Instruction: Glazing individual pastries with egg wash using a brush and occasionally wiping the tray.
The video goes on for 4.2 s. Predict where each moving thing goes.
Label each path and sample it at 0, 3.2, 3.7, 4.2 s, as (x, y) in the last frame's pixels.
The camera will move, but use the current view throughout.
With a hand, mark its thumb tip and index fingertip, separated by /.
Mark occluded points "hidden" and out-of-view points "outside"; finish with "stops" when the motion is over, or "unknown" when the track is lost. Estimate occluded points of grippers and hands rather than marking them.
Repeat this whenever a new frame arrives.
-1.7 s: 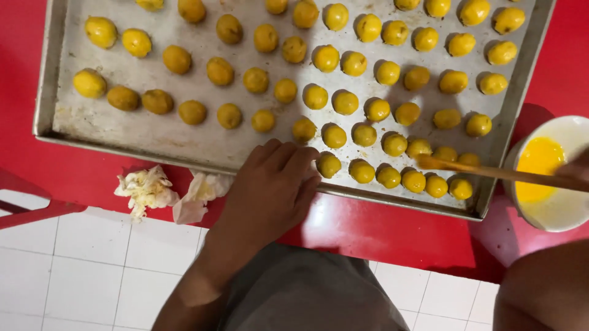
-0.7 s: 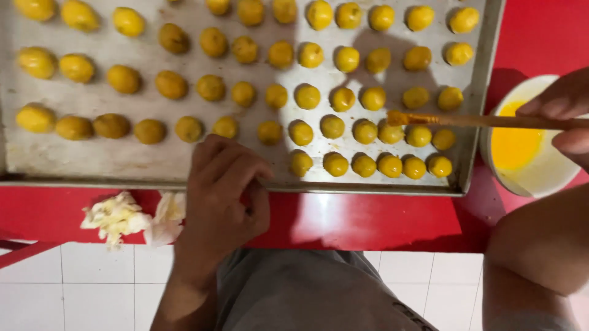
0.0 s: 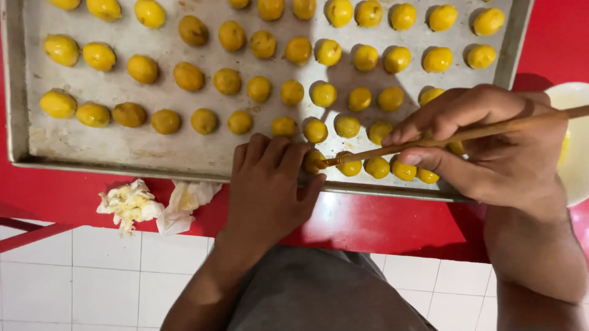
wooden pastry brush: (451, 137) (571, 134) (539, 146) (488, 165)
round yellow pastry: (314, 162) (317, 160) (335, 172) (352, 183)
left hand: (320, 176)/(307, 149) (327, 167)/(321, 146) (346, 178)/(338, 155) (357, 198)/(350, 166)
right hand: (404, 157)/(436, 138) outside unknown

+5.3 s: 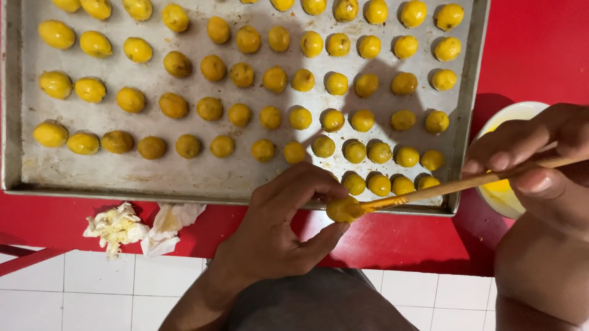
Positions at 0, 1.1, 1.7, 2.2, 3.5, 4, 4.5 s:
wooden pastry brush: (465, 183) (466, 188) (475, 183) outside outside outside outside
round yellow pastry: (343, 209) (340, 201) (338, 200) (351, 193) (382, 182) (399, 135) (468, 75)
left hand: (346, 221)/(342, 194) (344, 209)/(343, 190) (341, 208)/(340, 189) (354, 202)/(349, 180) (383, 192)/(380, 170) (405, 147)/(402, 120) (457, 93)/(481, 61)
right hand: (528, 177)/(547, 161) (516, 192)/(542, 167) (541, 181)/(532, 159) outside outside outside outside

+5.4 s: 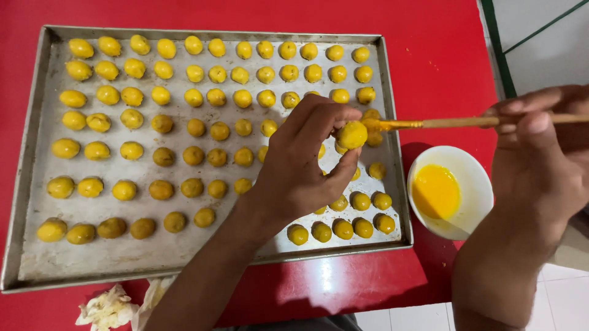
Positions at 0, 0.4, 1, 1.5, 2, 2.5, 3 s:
wooden pastry brush: (474, 121) (458, 157) (480, 132) (473, 186) (473, 146) (496, 147) (498, 154)
round yellow pastry: (352, 134) (350, 132) (359, 139) (354, 133) (353, 132) (366, 138) (365, 136)
left hand: (352, 145)/(356, 120) (343, 146)/(355, 110) (351, 138)/(366, 124) (345, 138)/(359, 109) (357, 138)/(348, 109) (370, 151)/(355, 113) (374, 155)/(351, 111)
right hand: (532, 116)/(550, 109) (500, 156)/(526, 153) (533, 131)/(531, 125) (493, 198)/(494, 187) (536, 156)/(537, 145) (557, 148)/(545, 139) (568, 156)/(567, 147)

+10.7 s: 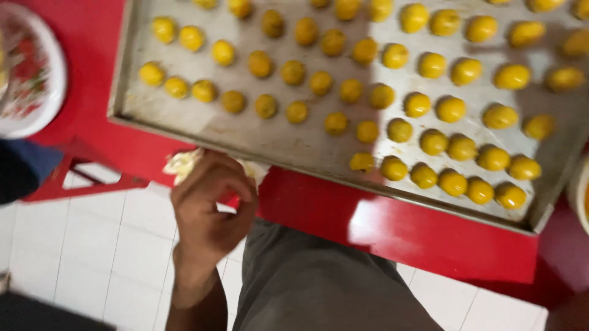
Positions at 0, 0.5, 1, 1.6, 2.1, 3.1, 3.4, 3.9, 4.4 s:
round yellow pastry: (525, 168) (525, 168) (525, 168) (525, 168) outside outside (587, 161) outside outside
left hand: (252, 184)/(254, 198) (493, 193)/(519, 195) (551, 190)/(557, 164) (538, 185)/(535, 163) outside outside outside outside outside

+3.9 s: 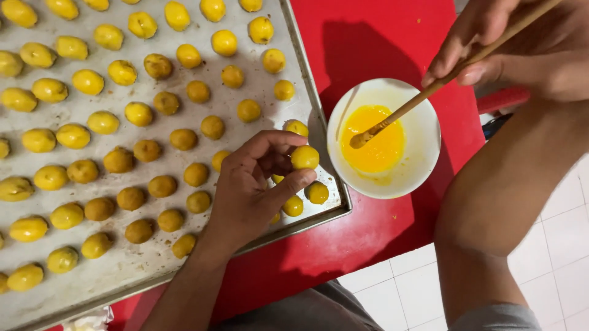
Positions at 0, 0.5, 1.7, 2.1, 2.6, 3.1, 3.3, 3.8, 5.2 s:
wooden pastry brush: (451, 74) (454, 61) (412, 47) (414, 53) (416, 49) (417, 55) (409, 54) (430, 60) (430, 76)
round yellow pastry: (305, 158) (309, 158) (299, 156) (303, 159) (296, 155) (299, 156) (300, 157) (284, 150) (284, 145)
left hand: (313, 174)/(306, 144) (316, 178)/(308, 146) (309, 177)/(295, 142) (315, 176)/(297, 146) (303, 174)/(290, 143) (305, 174)/(288, 146) (305, 174)/(287, 146) (291, 173)/(265, 144) (280, 162)/(265, 141)
right hand: (460, 76)/(483, 45) (465, 46)/(492, 4) (408, 48)/outside (387, 72)/(435, 20) (413, 44)/outside (398, 65)/(448, 10) (373, 73)/(429, 25) (419, 66)/(471, 10) (437, 77)/(496, 18)

